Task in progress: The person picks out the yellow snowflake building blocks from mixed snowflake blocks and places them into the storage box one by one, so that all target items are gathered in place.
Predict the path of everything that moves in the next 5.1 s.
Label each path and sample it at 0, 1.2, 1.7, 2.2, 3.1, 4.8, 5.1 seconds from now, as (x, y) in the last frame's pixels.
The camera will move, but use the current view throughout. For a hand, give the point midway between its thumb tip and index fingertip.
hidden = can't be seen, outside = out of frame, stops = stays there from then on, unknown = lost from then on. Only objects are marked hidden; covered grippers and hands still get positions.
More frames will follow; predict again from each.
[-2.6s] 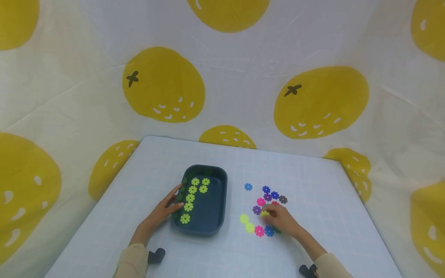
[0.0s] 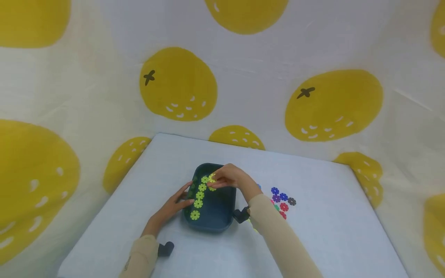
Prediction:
yellow snowflake block: (211, 178) (210, 180) (213, 182) (212, 187) (211, 194) (211, 198) (210, 197)
right hand: (209, 178) (209, 179) (211, 183) (210, 188) (211, 195) (216, 199) unknown

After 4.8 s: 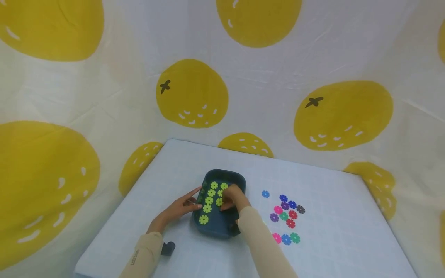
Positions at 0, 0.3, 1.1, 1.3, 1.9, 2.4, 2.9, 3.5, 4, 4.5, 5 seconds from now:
yellow snowflake block: hidden hidden (261, 223) (261, 223) (261, 223) (261, 223) (261, 223) (260, 223) (262, 218) (259, 212) (253, 205)

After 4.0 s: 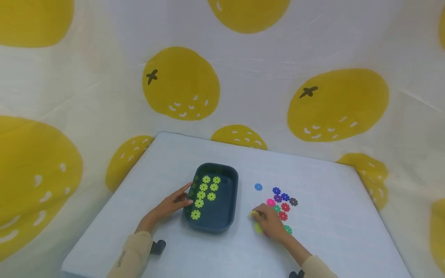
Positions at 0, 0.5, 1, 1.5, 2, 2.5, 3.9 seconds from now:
yellow snowflake block: (254, 213) (251, 207) (245, 200) (228, 188) (214, 184) (213, 187) (211, 205)
right hand: (251, 216) (249, 206) (244, 198) (226, 188) (212, 185) (213, 185) (212, 208)

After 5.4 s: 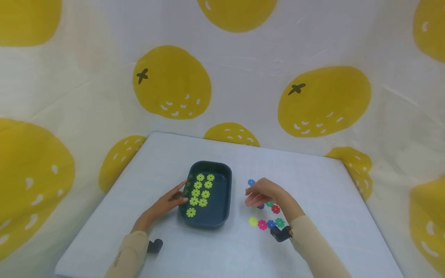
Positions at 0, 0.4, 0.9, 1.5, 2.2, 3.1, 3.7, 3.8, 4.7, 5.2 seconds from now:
yellow snowflake block: (253, 221) (253, 221) (253, 221) (253, 221) (252, 218) (239, 200) (218, 188) (216, 188) (203, 204) (205, 209)
right hand: (244, 194) (252, 217) (252, 222) (253, 223) (249, 221) (237, 198) (214, 188) (212, 187) (200, 204) (202, 209)

